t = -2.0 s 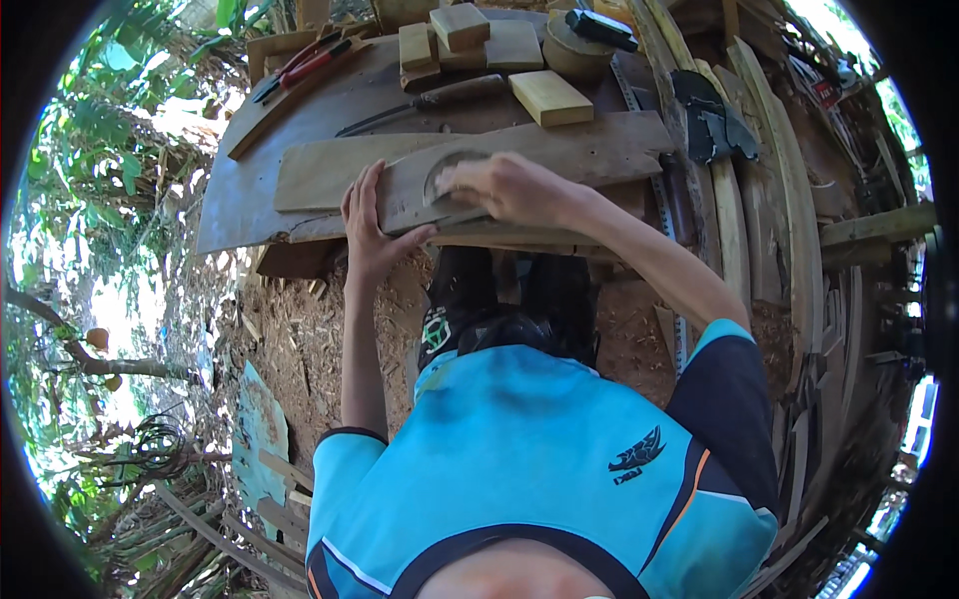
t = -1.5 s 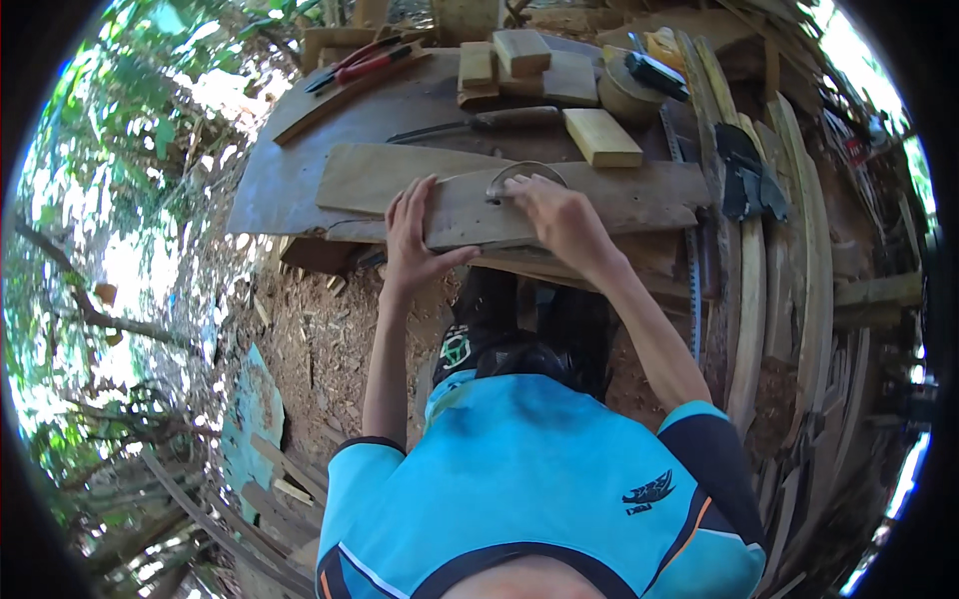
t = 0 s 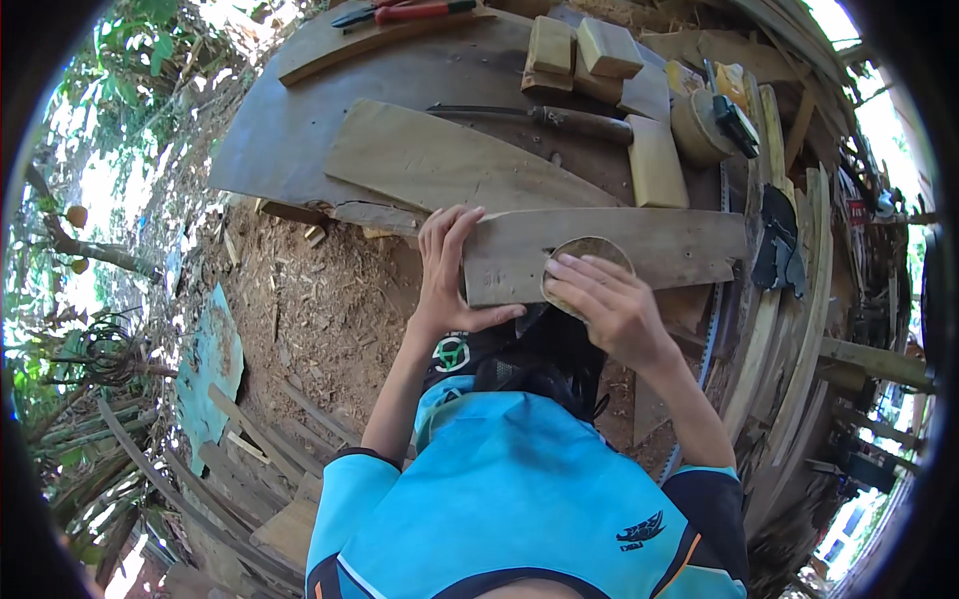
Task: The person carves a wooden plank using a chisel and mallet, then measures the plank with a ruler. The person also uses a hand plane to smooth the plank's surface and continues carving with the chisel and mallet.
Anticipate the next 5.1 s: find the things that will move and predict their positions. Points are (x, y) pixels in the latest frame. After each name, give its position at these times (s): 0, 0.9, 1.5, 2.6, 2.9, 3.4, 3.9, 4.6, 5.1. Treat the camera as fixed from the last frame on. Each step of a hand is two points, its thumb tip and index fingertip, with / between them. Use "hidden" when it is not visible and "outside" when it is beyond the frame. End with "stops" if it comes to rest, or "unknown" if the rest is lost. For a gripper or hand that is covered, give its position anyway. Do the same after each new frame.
thick wooden plank with tenon and hole: (614, 243) (609, 243) (629, 243) (584, 116) (558, 145) (527, 153) (440, 116) (471, 199) (471, 187)
round sandpaper disc: (587, 277) (568, 277) (561, 278) (668, 333) (670, 330) (687, 327) (597, 241) (696, 331) (657, 276)
left hand: (521, 307)/(478, 209) (520, 310)/(481, 218) (509, 297)/(476, 206) (627, 191)/(621, 124) (603, 192)/(563, 119) (567, 179)/(526, 133) (574, 159)/(427, 34) (378, 208)/(397, 131) (482, 257)/(478, 224)
right hand: (601, 268)/(579, 256) (576, 277)/(566, 267) (567, 299)/(553, 287) (703, 344)/(700, 329) (708, 344)/(701, 323) (720, 347)/(713, 325) (590, 276)/(585, 259) (695, 346)/(703, 317) (671, 289)/(667, 252)

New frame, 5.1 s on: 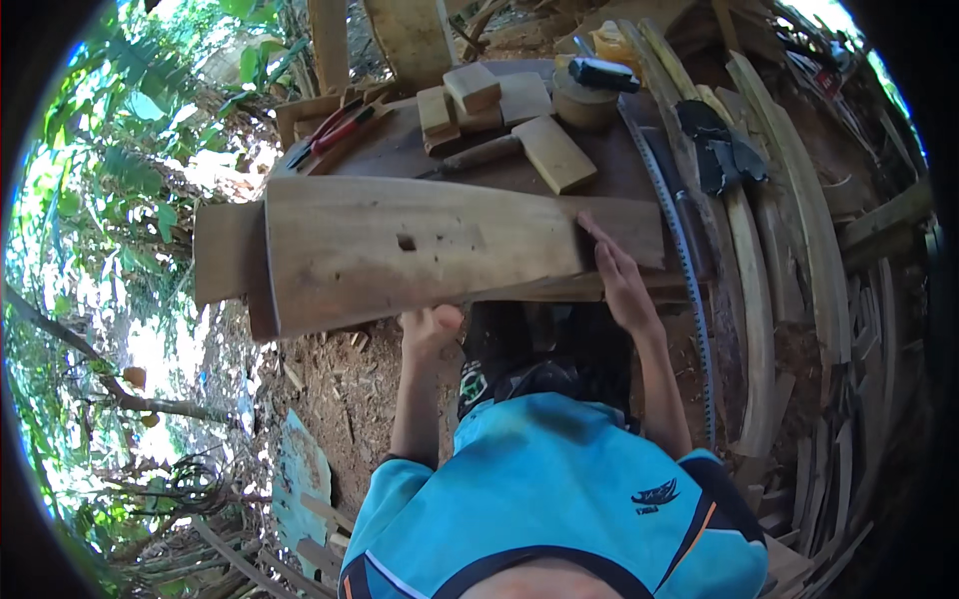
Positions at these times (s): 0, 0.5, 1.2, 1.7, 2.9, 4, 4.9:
thick wooden plank with tenon and hole: (420, 247) (450, 240) (482, 249) stops
round sandpaper disc: (589, 240) (615, 181) stops
metal measuring tape strip: (686, 258) (684, 259) (711, 212) (550, 232) (490, 266) (537, 268) (475, 382)
left hand: (451, 296)/(441, 273) (372, 251)/(386, 231) (430, 254)/(451, 273) (320, 264)/(345, 266) (349, 254)/(336, 253) (341, 256)/(331, 260) (445, 167)/(438, 152)
right hand: (588, 241)/(576, 214) (685, 283)/(707, 263) (727, 360)/(736, 344) (725, 309)/(739, 314) (677, 261)/(685, 264) (673, 266)/(680, 267) (654, 412)/(632, 391)

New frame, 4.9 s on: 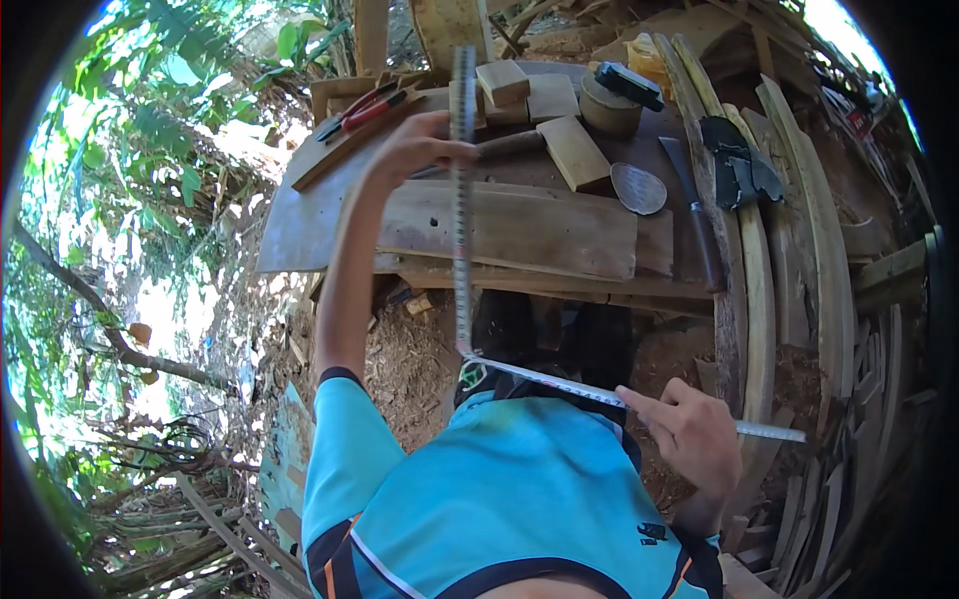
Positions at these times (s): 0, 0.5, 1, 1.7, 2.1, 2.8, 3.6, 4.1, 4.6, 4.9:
metal measuring tape strip: (472, 356) (494, 364) (490, 361) (484, 358) (484, 359) (486, 361) (532, 354) (743, 241) (727, 244) (727, 244)
dark grey cloth: (739, 165) (739, 165) (739, 165) (739, 165) (739, 165) (739, 165) (739, 165) (739, 165) (721, 153) (746, 158)
left hand: (473, 152)/(468, 137) (525, 190)/(519, 174) (526, 193)/(526, 170) (525, 188)/(525, 166) (525, 189)/(525, 166) (525, 190)/(526, 165) (494, 135)/(514, 138) (531, 216)/(536, 186) (393, 274)/(374, 199) (399, 265)/(382, 186)
right hand: (647, 417)/(628, 393) (670, 424)/(652, 400) (666, 425)/(645, 402) (659, 423)/(639, 397) (659, 424)/(638, 399) (662, 423)/(639, 400) (711, 449)/(703, 419) (741, 328)/(752, 300) (741, 170)/(745, 151) (753, 148)/(752, 149)

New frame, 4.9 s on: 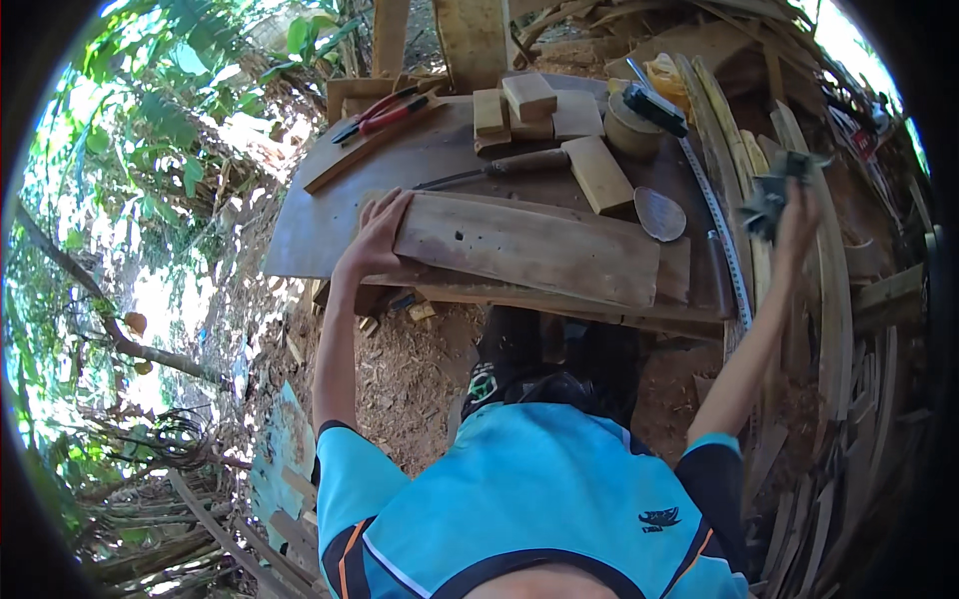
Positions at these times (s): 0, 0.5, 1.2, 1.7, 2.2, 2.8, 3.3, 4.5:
thick wooden plank with tenon and hole: (527, 247) (530, 267) (546, 255) (486, 259) (452, 237) (431, 279) (468, 279) (447, 337)
dark grey cloth: (775, 198) (480, 272) (589, 270) (577, 316) (580, 185) (502, 295) (585, 160) (565, 281)
left hand: (423, 269)/(412, 188) (420, 329)/(398, 195) (576, 379)/(265, 157) (365, 365)/(273, 344) (263, 349)/(212, 366) (295, 419)/(258, 433) (295, 461)/(218, 417) (300, 463)/(212, 315)
right hand: (781, 189)/(780, 189) (507, 357)/(484, 308) (555, 340)/(581, 305) (550, 358)/(576, 292) (545, 213)/(545, 177) (462, 353)/(433, 262) (594, 211)/(601, 173) (577, 308)/(557, 255)

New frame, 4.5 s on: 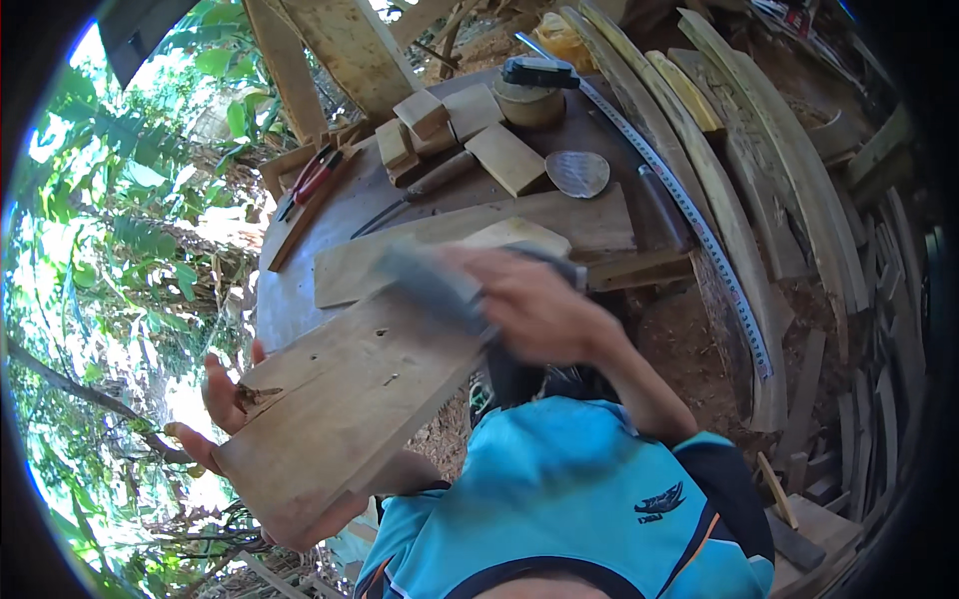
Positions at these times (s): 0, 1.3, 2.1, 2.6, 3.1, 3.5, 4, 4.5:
thick wooden plank with tenon and hole: (375, 374) (404, 409) (463, 426) (429, 430) (374, 223) (503, 215) (601, 188) (770, 119)
dark grey cloth: (457, 288) (500, 275) (527, 284) (477, 308) (558, 301) (586, 356) (724, 341) (817, 223)
left hand: (256, 498)/(181, 412) (371, 548)/(293, 572) (448, 577)/outside (440, 561)/(385, 591) (338, 282)/(291, 238) (536, 297)/(547, 262) (589, 218)/(606, 211) (412, 250)/(400, 227)
right hand: (472, 309)/(439, 268) (516, 299)/(498, 250) (530, 296)/(526, 297) (473, 334)/(465, 322) (563, 221)/(538, 260) (567, 282)/(554, 290) (729, 310)/(724, 280) (835, 169)/(821, 165)

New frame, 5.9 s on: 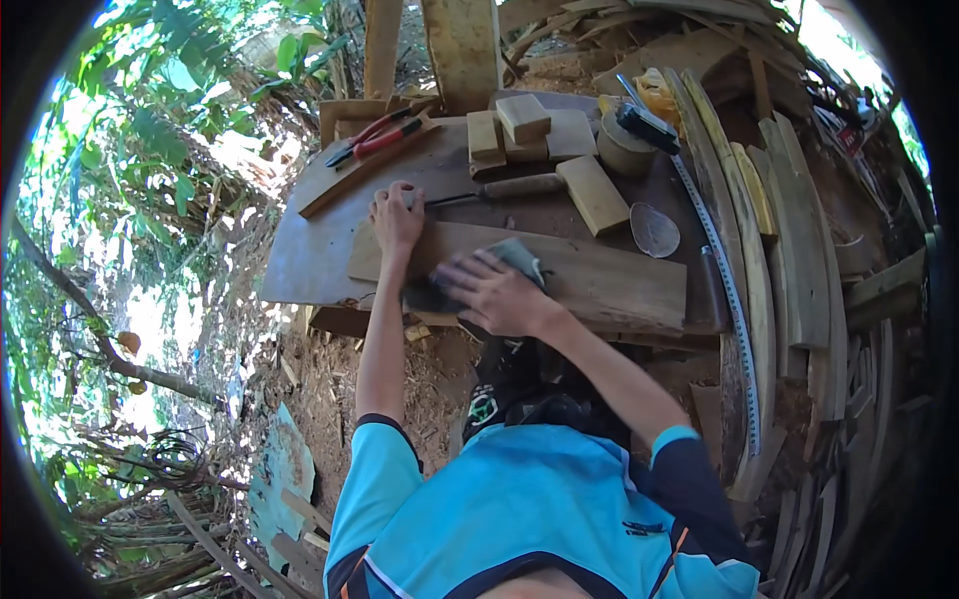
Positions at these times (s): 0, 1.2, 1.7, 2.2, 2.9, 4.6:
dark grey cloth: (479, 279) (557, 266) (554, 266) (553, 268) (645, 245) (645, 245)
small wooden block: (482, 135) (482, 135) (422, 144) (435, 145) (480, 256) (528, 279)
wooden-handled carving knife: (499, 190) (499, 190) (499, 190) (499, 190) (499, 190) (595, 209)
left hand: (418, 193)/(404, 186) (467, 143)/(450, 127) (399, 152)/(424, 149) (395, 147)/(419, 159) (506, 231)/(484, 201) (527, 282)/(532, 260)
right hand: (470, 296)/(461, 265) (536, 274)/(540, 249) (538, 272)/(543, 250) (539, 273)/(542, 251) (598, 193)/(603, 164) (690, 141)/(651, 83)

